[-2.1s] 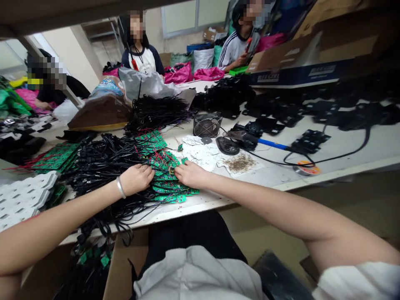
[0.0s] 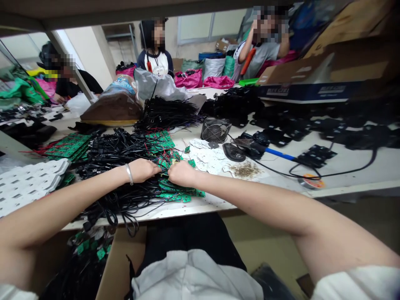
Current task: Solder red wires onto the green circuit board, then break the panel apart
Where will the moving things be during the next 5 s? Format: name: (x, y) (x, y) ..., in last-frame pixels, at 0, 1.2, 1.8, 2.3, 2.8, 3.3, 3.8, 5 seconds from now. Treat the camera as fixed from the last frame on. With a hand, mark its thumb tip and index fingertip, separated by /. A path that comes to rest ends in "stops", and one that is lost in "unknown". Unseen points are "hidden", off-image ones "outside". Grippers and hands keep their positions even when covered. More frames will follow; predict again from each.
left hand: (154, 174)/(158, 173) (151, 172)/(156, 171) (153, 175)/(152, 177) (153, 166)/(158, 157) (153, 146)/(151, 136) (154, 142)/(152, 140) (154, 141)/(151, 139) (157, 151)/(152, 146)
right hand: (171, 178)/(174, 176) (159, 172)/(161, 170) (160, 173)/(167, 176) (170, 147)/(167, 145) (164, 140)/(156, 128) (165, 141)/(161, 136) (165, 140)/(159, 134) (166, 151)/(167, 149)

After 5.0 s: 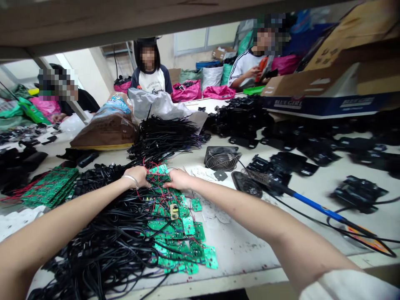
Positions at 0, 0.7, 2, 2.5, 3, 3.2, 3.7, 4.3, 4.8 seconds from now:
green circuit board panel with red wires: (158, 172) (159, 171) (156, 167) (154, 163) (154, 162) (152, 164) (147, 164) (145, 169) (144, 170)
left hand: (152, 187)/(148, 179) (153, 185)/(148, 177) (149, 174)/(147, 167) (141, 168)/(145, 166) (141, 168)/(144, 162) (141, 167)/(143, 162) (140, 166)/(142, 161) (137, 167)/(139, 160) (136, 167)/(137, 158)
right hand: (164, 187)/(165, 183) (165, 186)/(165, 180) (162, 171)/(162, 168) (163, 168)/(164, 168) (163, 166)/(160, 159) (159, 162)/(159, 157) (149, 162)/(152, 160) (142, 164)/(146, 161) (134, 166)/(139, 162)

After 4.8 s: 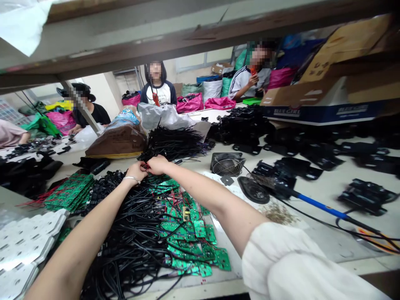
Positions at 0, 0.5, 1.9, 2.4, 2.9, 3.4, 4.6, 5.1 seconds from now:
green circuit board panel with red wires: (154, 176) (157, 172) (161, 171) (162, 170) (165, 170) (165, 171) stops
left hand: (145, 173)/(146, 165) (151, 180)/(146, 177) (158, 178)/(155, 171) (161, 174)/(159, 171) (167, 178)/(163, 175) (165, 178)/(161, 175) (158, 198)/(161, 176) (157, 196)/(160, 178)
right hand: (145, 172)/(149, 169) (161, 174)/(164, 170) (164, 177)/(164, 173) (166, 176)/(164, 172) (167, 175)/(165, 170) (165, 174)/(167, 171) (173, 179)/(176, 176) (176, 173)/(175, 167)

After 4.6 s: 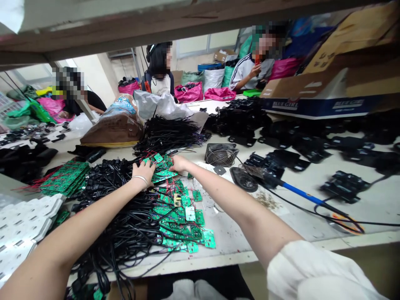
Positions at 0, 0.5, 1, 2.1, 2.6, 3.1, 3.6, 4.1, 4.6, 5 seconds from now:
green circuit board panel with red wires: (159, 162) (158, 162) (153, 160) (154, 163) (152, 161) (151, 161) (156, 157) stops
left hand: (154, 186)/(157, 165) (153, 183)/(156, 167) (153, 180)/(157, 167) (153, 177)/(153, 175) (150, 177)/(152, 177) (151, 175)/(150, 175) (148, 169)/(145, 168) (156, 174)/(158, 170) (159, 174)/(159, 174) (160, 175)/(162, 176)
right hand: (169, 168)/(172, 166) (172, 162)/(171, 157) (163, 170)/(165, 171) (164, 175)/(166, 177) (159, 174)/(162, 175) (155, 171)/(154, 169) (164, 162)/(167, 169) (162, 170)/(164, 172) (170, 174)/(165, 168) (168, 172)/(166, 172)

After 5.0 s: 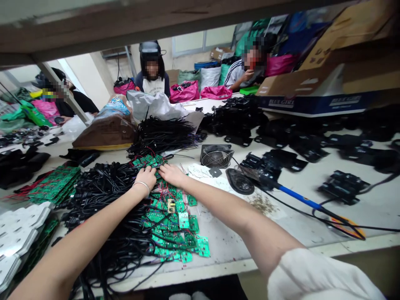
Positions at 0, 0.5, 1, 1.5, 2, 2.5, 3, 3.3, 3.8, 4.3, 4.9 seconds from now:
green circuit board panel with red wires: (149, 162) (149, 162) (149, 162) (153, 164) (153, 175) (149, 175) (149, 179) (147, 171) (151, 172) stops
right hand: (162, 175)/(160, 174) (167, 177)/(163, 177) (160, 178)/(161, 176) (166, 167)/(165, 167) (170, 147)/(167, 147) (150, 175)/(147, 169) (151, 179)/(150, 173) (147, 169)/(145, 164) (149, 170)/(148, 167) (156, 169)/(154, 166) (155, 167)/(153, 165)

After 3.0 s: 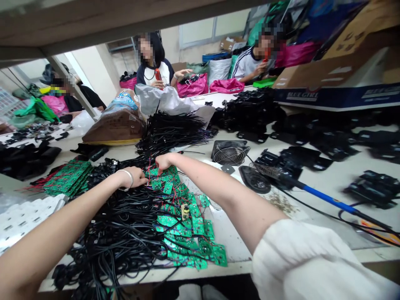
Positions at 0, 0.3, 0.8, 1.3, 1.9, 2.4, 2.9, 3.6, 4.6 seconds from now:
green circuit board panel with red wires: (160, 175) (157, 167) (161, 168) (161, 165) (162, 166) (160, 167) (159, 163) (160, 165) (159, 162)
left hand: (148, 181)/(142, 185) (148, 171)/(147, 164) (150, 171)/(144, 170) (152, 170)/(146, 169) (153, 169)/(147, 169) (154, 169)/(148, 167) (152, 168)/(148, 166) stops
right hand: (161, 175)/(160, 169) (157, 165)/(155, 160) (158, 166)/(157, 163) (166, 166)/(163, 162) (165, 163)/(162, 161) (164, 163)/(162, 161) (164, 161)/(156, 151) (170, 160)/(166, 157) (167, 159)/(164, 154)

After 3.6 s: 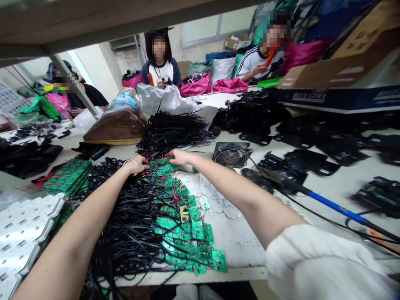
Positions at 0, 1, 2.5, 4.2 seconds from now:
right hand: (170, 161)/(166, 157) (167, 159)/(164, 154) (154, 163)/(157, 160) (172, 166)/(173, 164)

